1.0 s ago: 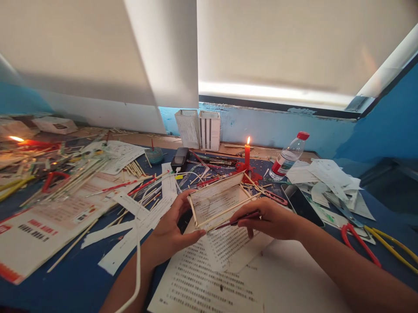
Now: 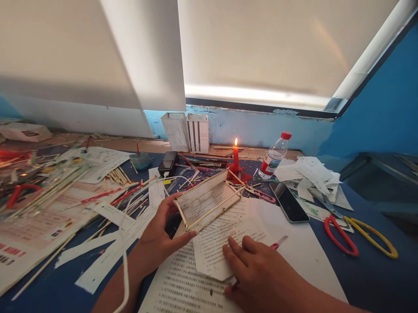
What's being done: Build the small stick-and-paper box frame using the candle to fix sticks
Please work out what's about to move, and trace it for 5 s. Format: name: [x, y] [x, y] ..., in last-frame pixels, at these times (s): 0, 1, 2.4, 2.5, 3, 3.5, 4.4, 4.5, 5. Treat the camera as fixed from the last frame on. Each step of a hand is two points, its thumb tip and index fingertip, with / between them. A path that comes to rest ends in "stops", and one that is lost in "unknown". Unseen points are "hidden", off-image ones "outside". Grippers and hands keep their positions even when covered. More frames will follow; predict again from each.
stick-and-paper box frame: [207, 202] [206, 200] [220, 218] [222, 217] [220, 211] [232, 217] [216, 217] [215, 217] [210, 228]
red craft knife: [274, 247] [301, 242] [263, 195] [263, 195] [271, 186] [271, 196] [267, 178] [262, 182] [256, 182]
printed paper offcut sheet: [223, 242] [243, 244] [312, 196] stops
left hand: [195, 227]/[183, 196] [193, 225]/[180, 195] [210, 229]/[210, 206] [220, 204]/[222, 192] [246, 182]/[241, 183] [242, 183]/[241, 184] [226, 195]/[232, 193] [224, 199]/[230, 196] [220, 201]/[222, 204]
right hand: [221, 293]/[224, 250] [255, 266]/[252, 271] [242, 186]/[238, 180] [243, 186]/[238, 184] [263, 165]/[256, 173] [251, 187]/[248, 197] [260, 177]/[263, 182] [253, 184]/[255, 185] [256, 174]/[252, 183]

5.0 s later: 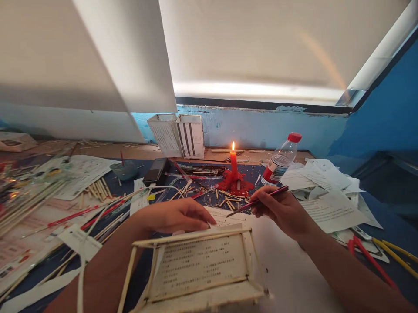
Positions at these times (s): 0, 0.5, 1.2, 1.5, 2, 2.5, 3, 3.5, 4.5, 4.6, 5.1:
stick-and-paper box frame: [198, 268] [211, 255] [196, 251] [194, 242] [200, 245] [206, 235] [203, 230] stops
red craft knife: [259, 201] [251, 217] [259, 238] [261, 257] [262, 253] [235, 261] [213, 265] [215, 262] [220, 256] [223, 255] [250, 238]
left hand: [212, 228]/[216, 228] [193, 307]/[205, 266] outside/[152, 243] [176, 287]/[167, 236] [172, 233]/[181, 212] [168, 287]/[159, 219] [177, 273]/[172, 220] [178, 269]/[175, 224] [178, 267]/[176, 226] [177, 268]/[177, 227] [176, 266]/[174, 225]
right hand: [258, 191]/[254, 201] [243, 224]/[241, 223] [251, 251]/[252, 248] [262, 290]/[253, 267] [258, 271]/[252, 261] [229, 288]/[221, 270] [202, 289]/[196, 281] [205, 283]/[199, 276] [210, 278]/[203, 265] [214, 275]/[207, 262] [244, 251]/[238, 246]

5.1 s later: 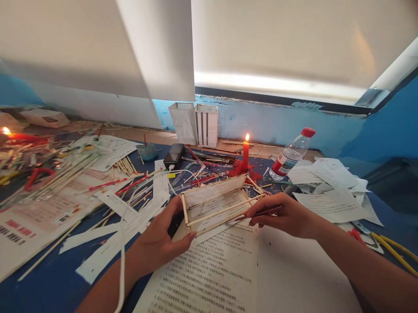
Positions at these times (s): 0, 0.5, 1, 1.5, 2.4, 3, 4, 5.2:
red craft knife: [259, 214] [267, 212] [252, 215] [254, 215] [257, 213] [260, 213] [284, 205] [293, 200]
right hand: [253, 222]/[247, 220] [265, 223]/[258, 218] [248, 225]/[242, 221] [251, 224]/[244, 221] [253, 222]/[247, 219] [255, 221]/[248, 218] [281, 212]/[274, 210] [285, 206]/[280, 206]

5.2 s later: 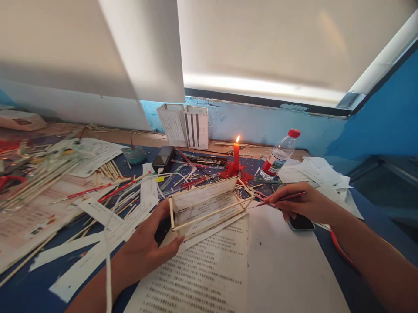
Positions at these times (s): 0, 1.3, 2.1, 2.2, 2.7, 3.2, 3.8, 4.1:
stick-and-paper box frame: [207, 210] [211, 206] [210, 207] [209, 206] [209, 206] [209, 207] [209, 209] [202, 202]
red craft knife: [281, 199] [228, 225] [220, 229] [223, 226] [217, 231] [238, 219] [272, 200] [262, 209]
left hand: [181, 233]/[181, 204] [185, 236]/[184, 200] [186, 235]/[184, 201] [186, 236]/[184, 201] [185, 235]/[182, 201] [185, 235]/[183, 200] [186, 232]/[183, 203] [178, 228]/[172, 204]
right hand: [274, 205]/[269, 206] [220, 239]/[214, 234] [213, 242]/[205, 237] [216, 241]/[209, 235] [207, 245]/[201, 239] [233, 229]/[226, 226] [266, 205]/[261, 204] [269, 216]/[262, 218]

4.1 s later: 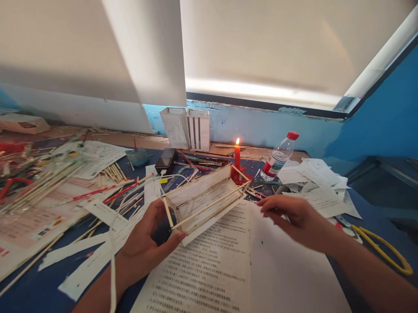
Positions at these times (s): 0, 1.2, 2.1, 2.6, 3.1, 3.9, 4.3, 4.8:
stick-and-paper box frame: [205, 203] [201, 199] [201, 200] [201, 199] [200, 196] [207, 193] [206, 192] [205, 189]
red craft knife: [263, 209] [225, 247] stops
left hand: [183, 227]/[176, 204] [179, 229]/[167, 211] [178, 229]/[166, 211] [179, 229]/[165, 212] [180, 231]/[164, 212] [189, 229]/[170, 209] [194, 224]/[172, 208] [193, 225]/[170, 207]
right hand: [269, 215]/[263, 217] [234, 192]/[234, 201] [227, 198]/[225, 203] [222, 199]/[223, 210] [222, 199]/[222, 212] [220, 202]/[221, 214] [222, 208]/[226, 220] [216, 210]/[219, 219]

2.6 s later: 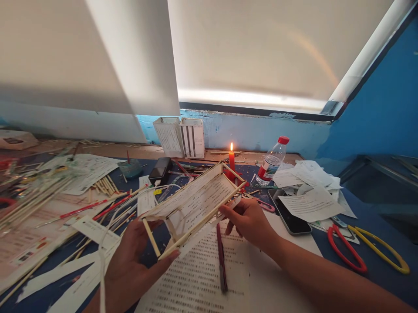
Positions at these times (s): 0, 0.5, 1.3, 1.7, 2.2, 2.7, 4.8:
stick-and-paper box frame: [196, 209] [196, 206] [203, 202] [202, 201] [200, 199] [199, 197] [187, 213]
thin trimmed paper strip: hidden [228, 208] [236, 208] [234, 212] [231, 216] [203, 239] [226, 268]
left hand: [174, 243]/[160, 225] [175, 245]/[159, 225] [184, 242]/[165, 221] [189, 236]/[167, 221] [189, 238]/[164, 220] [188, 239]/[163, 221] [133, 224]/[153, 200]
right hand: [218, 208]/[220, 219] [217, 208]/[218, 221] [216, 211]/[217, 223] [218, 218]/[223, 230] [212, 220]/[215, 229] [197, 248]/[198, 246] [236, 197]/[238, 201]

